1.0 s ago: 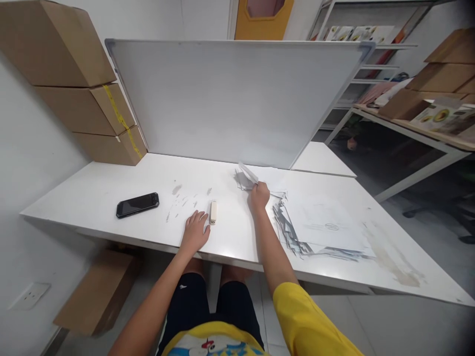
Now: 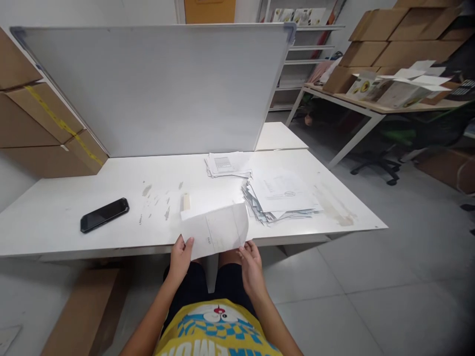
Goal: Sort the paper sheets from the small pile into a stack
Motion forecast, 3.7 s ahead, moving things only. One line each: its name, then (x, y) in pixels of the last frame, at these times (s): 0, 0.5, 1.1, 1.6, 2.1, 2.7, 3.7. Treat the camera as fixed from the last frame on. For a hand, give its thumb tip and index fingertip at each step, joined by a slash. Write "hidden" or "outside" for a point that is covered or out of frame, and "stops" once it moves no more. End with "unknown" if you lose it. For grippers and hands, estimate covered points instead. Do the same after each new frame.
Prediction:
white printed paper sheets: (215, 229) (223, 233) (219, 224) (217, 230) (210, 238) (200, 250) (225, 218)
left hand: (193, 237)/(193, 232) (196, 228)/(197, 220) (190, 224)/(193, 223) (187, 229)/(189, 215) (178, 230)/(180, 221) (183, 210)/(187, 201) (188, 207)/(192, 197)
right hand: (243, 246)/(245, 237) (241, 226)/(243, 216) (238, 229)/(237, 223) (237, 230)/(236, 223) (235, 239)/(234, 229) (225, 251)/(224, 242) (252, 230)/(252, 220)

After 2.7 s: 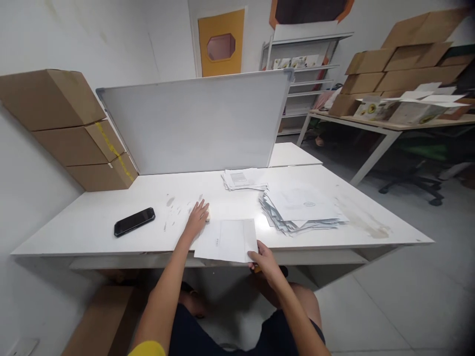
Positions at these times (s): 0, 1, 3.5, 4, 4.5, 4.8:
white printed paper sheets: (227, 240) (248, 216) (302, 206) stops
white printed paper sheets: (246, 178) (246, 178) (245, 221) (245, 221) (233, 233) (228, 229)
left hand: (207, 213)/(210, 205) (211, 211)/(214, 203) (224, 246)/(217, 234) (227, 234)/(226, 230) (209, 241)/(206, 237) (210, 240)/(203, 232)
right hand: (250, 252)/(247, 244) (275, 232)/(274, 225) (266, 236)/(266, 236) unknown

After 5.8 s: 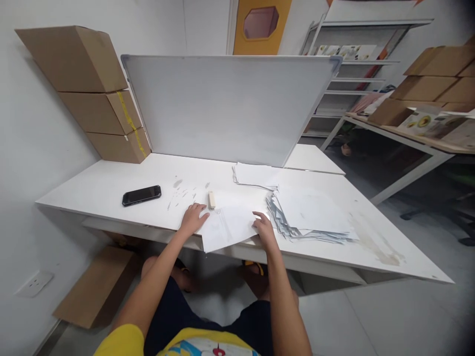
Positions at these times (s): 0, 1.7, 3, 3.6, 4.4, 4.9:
white printed paper sheets: (228, 226) (312, 210) stops
white printed paper sheets: (256, 175) (256, 175) (251, 181) (242, 254) (228, 259) (198, 256)
left hand: (207, 213)/(207, 207) (211, 212)/(214, 197) (206, 213)/(211, 200) (218, 258)/(223, 260) (202, 262)/(210, 263) (188, 262)/(191, 257)
right hand: (255, 224)/(252, 213) (257, 183)/(256, 176) (272, 189)/(270, 187) (279, 270)/(276, 272) (266, 267)/(265, 261) (270, 236)/(271, 231)

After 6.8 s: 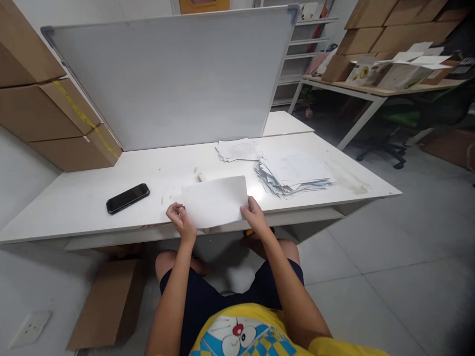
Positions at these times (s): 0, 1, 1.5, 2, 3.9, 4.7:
white printed paper sheets: (215, 202) (230, 191) (255, 179) (295, 167) stops
white printed paper sheets: (239, 149) (239, 149) (239, 149) (239, 149) (223, 186) (225, 190)
left hand: (179, 206)/(176, 203) (209, 184)/(209, 176) (210, 186)/(208, 176) (201, 189)/(194, 177) (189, 182)/(191, 179) (207, 190)/(207, 180)
right hand: (243, 208)/(241, 197) (256, 193)/(252, 186) (283, 184)/(283, 172) (280, 152)/(280, 144) (236, 176)/(234, 166) unknown

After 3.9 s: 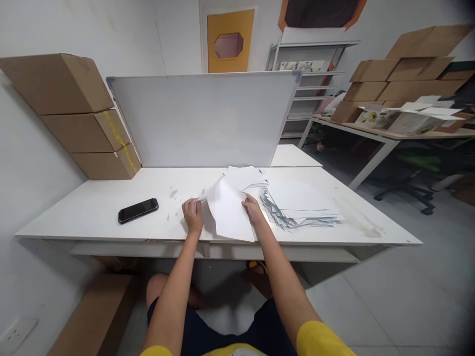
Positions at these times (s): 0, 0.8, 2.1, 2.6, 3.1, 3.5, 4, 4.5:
white printed paper sheets: (229, 211) (230, 215) (228, 197) (223, 211) (224, 212) (225, 213) (230, 217) (227, 210)
left hand: (198, 202)/(199, 200) (213, 212)/(214, 203) (192, 208)/(195, 203) (199, 202)/(199, 200) unknown

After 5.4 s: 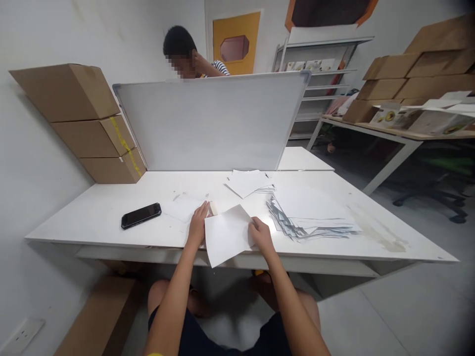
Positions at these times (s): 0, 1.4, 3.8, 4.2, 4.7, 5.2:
single white paper sheet: (183, 211) (183, 211) (185, 230) (196, 227) (241, 257) (246, 257)
white printed paper sheets: (229, 234) (241, 231) (272, 210) (283, 262) (261, 256) (257, 257)
left hand: (208, 214)/(209, 204) (216, 219)/(220, 211) (205, 253)/(204, 236) (211, 270)/(209, 248) (232, 281)/(254, 272) (222, 265)/(208, 246)
right hand: (252, 226)/(248, 226) (265, 231)/(261, 229) (276, 230)/(273, 230) (303, 281)/(304, 275) (268, 274)/(266, 264) (266, 270)/(267, 255)

